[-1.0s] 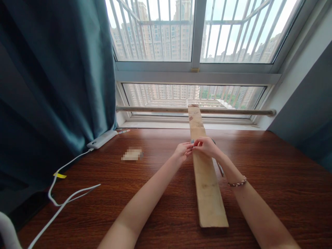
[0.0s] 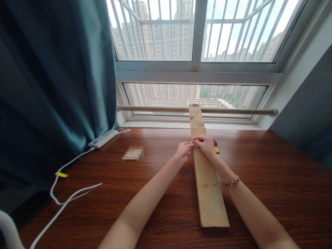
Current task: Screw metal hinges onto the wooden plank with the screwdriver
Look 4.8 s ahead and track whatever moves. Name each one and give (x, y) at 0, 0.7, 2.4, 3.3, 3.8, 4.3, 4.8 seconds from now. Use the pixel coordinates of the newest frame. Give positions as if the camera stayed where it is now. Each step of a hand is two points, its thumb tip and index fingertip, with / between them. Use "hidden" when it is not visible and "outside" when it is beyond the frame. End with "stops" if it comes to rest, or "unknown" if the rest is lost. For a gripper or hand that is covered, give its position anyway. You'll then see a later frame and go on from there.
small metal hinge: (193, 142) (192, 143) (131, 153) hidden hidden hidden hidden
left hand: (197, 145)/(195, 143) (197, 144)/(192, 141) (133, 154)/(131, 152) (138, 154)/(137, 155) (140, 155)/(139, 156) (141, 155)/(140, 158) unknown
right hand: (195, 140)/(193, 140) (199, 133)/(199, 134) (143, 157)/(142, 149) (147, 159)/(145, 153) (146, 160)/(143, 155) (145, 161)/(143, 155) (160, 150)/(158, 143)

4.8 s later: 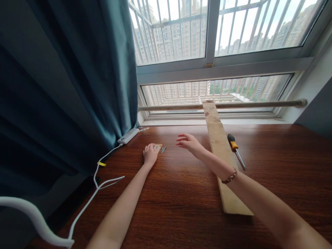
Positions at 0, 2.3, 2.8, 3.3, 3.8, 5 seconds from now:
long wooden plank: (225, 155) hidden hidden (136, 139) stops
black and yellow screwdriver: (235, 147) (235, 147) (235, 147) (235, 145) (223, 146) (165, 156)
right hand: (180, 143)/(178, 137) (225, 157)/(225, 158) (224, 158)/(225, 159) (232, 153)/(234, 156) (232, 157)/(236, 162) unknown

